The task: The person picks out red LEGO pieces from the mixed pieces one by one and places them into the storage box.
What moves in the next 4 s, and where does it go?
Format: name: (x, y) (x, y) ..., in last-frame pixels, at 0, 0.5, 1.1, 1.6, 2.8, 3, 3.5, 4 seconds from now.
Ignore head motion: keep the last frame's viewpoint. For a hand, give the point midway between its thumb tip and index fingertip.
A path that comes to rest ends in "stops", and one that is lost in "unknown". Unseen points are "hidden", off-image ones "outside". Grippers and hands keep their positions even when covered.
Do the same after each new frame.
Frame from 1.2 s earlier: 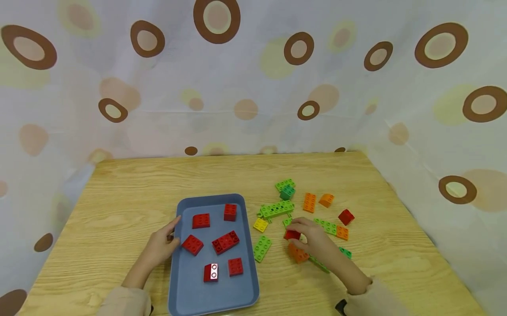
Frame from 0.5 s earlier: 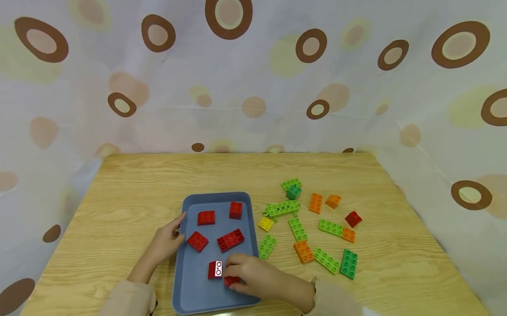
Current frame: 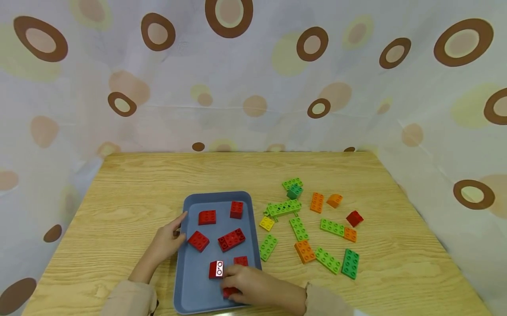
small red LEGO brick: (355, 219) (355, 219) (355, 219) (355, 218) (347, 212) (335, 209) (291, 212) (226, 242)
right hand: (232, 290) (232, 289) (302, 209) (353, 208) (347, 207) (335, 204) (291, 209) (236, 235)

